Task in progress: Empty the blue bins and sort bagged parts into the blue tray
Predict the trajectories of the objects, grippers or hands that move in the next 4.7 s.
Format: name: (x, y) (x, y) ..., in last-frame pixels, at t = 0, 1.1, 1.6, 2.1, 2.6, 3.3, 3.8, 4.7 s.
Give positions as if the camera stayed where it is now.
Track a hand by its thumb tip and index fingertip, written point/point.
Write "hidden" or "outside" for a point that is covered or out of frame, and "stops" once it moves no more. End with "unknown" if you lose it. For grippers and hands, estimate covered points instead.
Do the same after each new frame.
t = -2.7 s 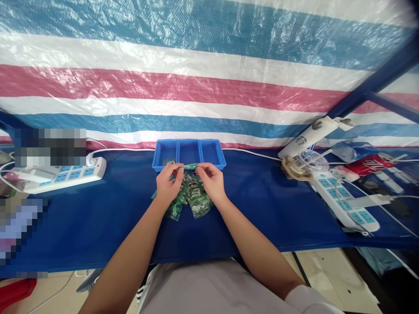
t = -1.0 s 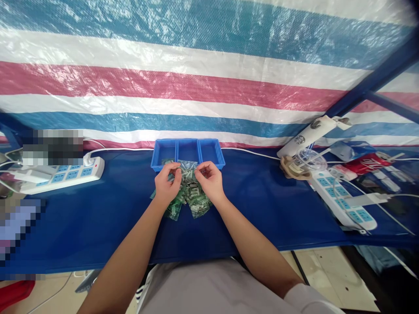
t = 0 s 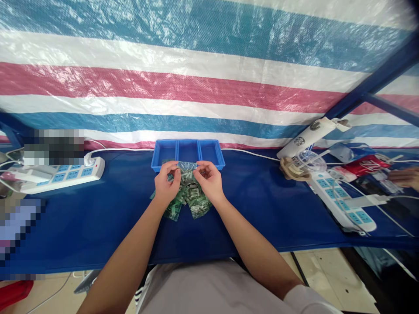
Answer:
right hand: (194, 171)/(197, 164) (194, 171)/(196, 168) (194, 171)/(196, 169) (194, 171)/(195, 170) stops

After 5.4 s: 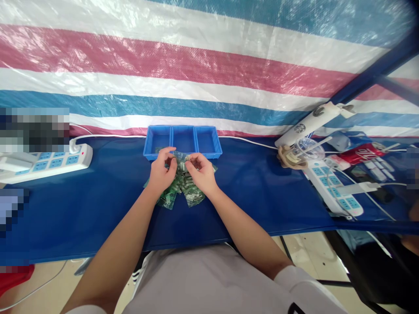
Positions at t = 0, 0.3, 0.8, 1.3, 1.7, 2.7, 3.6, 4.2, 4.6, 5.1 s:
left hand: (174, 160)/(175, 149) (174, 160)/(175, 150) (174, 160)/(175, 149) (174, 159)/(175, 149) (177, 158)/(177, 156) (176, 160)/(173, 151) (179, 161)/(180, 155) stops
right hand: (187, 162)/(189, 162) (187, 163)/(189, 161) (187, 162)/(189, 161) (188, 161)/(189, 160) (192, 156)/(191, 155) (194, 155)/(198, 154) (190, 159)/(193, 155) stops

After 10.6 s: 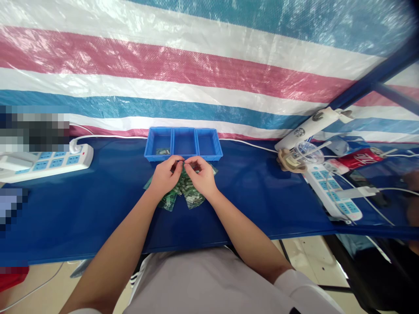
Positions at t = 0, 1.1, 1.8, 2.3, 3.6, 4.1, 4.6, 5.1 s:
right hand: (186, 164)/(186, 164) (185, 164)/(188, 160) stops

